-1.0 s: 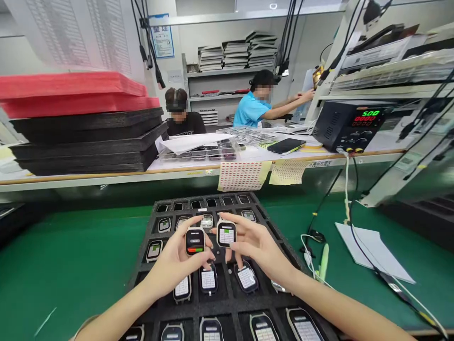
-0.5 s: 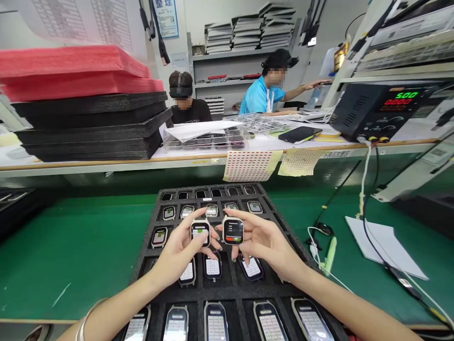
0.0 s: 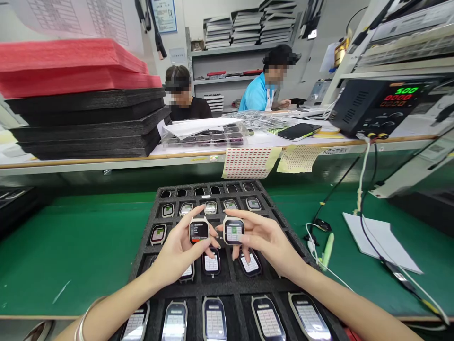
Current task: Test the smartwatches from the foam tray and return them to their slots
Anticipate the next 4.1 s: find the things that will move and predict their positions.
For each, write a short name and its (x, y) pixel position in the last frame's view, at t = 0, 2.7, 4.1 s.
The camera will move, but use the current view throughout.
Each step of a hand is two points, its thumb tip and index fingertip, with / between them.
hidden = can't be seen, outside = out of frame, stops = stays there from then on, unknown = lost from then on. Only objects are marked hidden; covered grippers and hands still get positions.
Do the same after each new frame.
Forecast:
silver smartwatch: (199, 230) (186, 238) hidden
purple smartwatch: hidden (155, 272) (191, 228)
silver smartwatch: hidden (285, 264) (228, 230)
left hand: (212, 238)/(207, 203) (157, 279)/(163, 265) (198, 239)/(200, 212)
right hand: (237, 235)/(225, 210) (287, 275)/(289, 263) (228, 239)/(220, 211)

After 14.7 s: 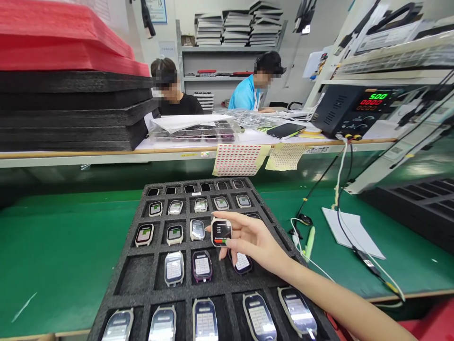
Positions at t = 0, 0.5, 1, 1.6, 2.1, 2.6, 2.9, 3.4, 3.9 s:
purple smartwatch: hidden hidden hidden (158, 240) (161, 255) (175, 265) (192, 266) (197, 254) (197, 264)
silver smartwatch: (221, 232) (222, 233) (221, 233) (217, 230) (260, 211) (285, 242) (265, 255) stops
right hand: (224, 240)/(213, 212) (225, 235)/(213, 214) (223, 247)/(212, 212) (218, 237)/(211, 209) (257, 222)/(255, 195) (285, 256)/(276, 227) (253, 263)/(233, 225) (191, 252)/(181, 223) (207, 256)/(184, 231)

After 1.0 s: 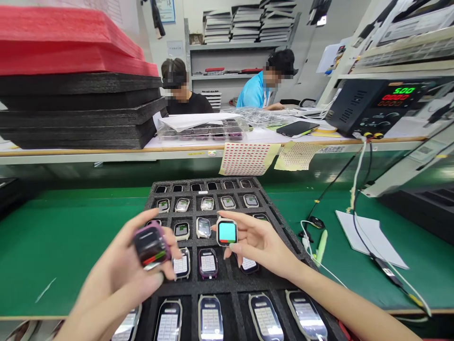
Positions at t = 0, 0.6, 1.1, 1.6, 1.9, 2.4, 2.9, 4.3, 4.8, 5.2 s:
purple smartwatch: hidden (166, 236) (168, 251) (181, 261) (198, 263) (203, 252) (203, 261) (205, 275) (204, 267) (204, 262)
silver smartwatch: (227, 232) (224, 229) (268, 212) (294, 245) (272, 256) stops
right hand: (230, 246)/(218, 210) (224, 235)/(217, 208) (264, 222)/(263, 195) (294, 259)/(285, 228) (260, 263)/(240, 224) (197, 249)/(188, 220) (213, 254)/(191, 228) (212, 257)/(188, 241) unknown

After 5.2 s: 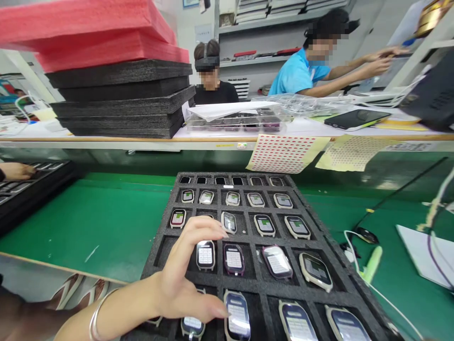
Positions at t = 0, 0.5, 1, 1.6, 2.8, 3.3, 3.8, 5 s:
left hand: (220, 321)/(220, 236) (239, 280)/(236, 235) (243, 288)/(239, 241) (244, 291)/(242, 244) (224, 293)/(226, 239) (223, 268)/(227, 242) (227, 269)/(221, 226) (236, 275)/(237, 234)

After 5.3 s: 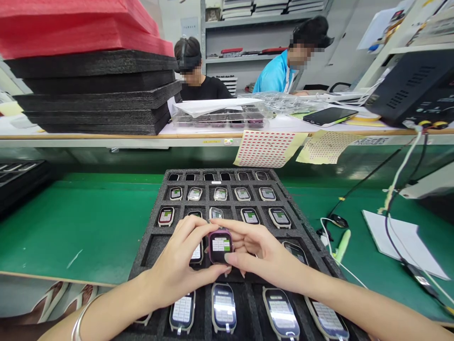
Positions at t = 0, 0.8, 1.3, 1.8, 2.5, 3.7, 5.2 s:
left hand: (222, 264)/(223, 226) (225, 265)/(224, 228) (225, 265)/(224, 229) (225, 267)/(224, 230) (227, 271)/(225, 230) (231, 287)/(225, 227) (226, 191)/(225, 175)
right hand: (224, 256)/(208, 219) (222, 232)/(207, 222) (225, 234)/(209, 222) (224, 245)/(209, 221) (222, 247)/(210, 221) (221, 249)/(209, 224) unknown

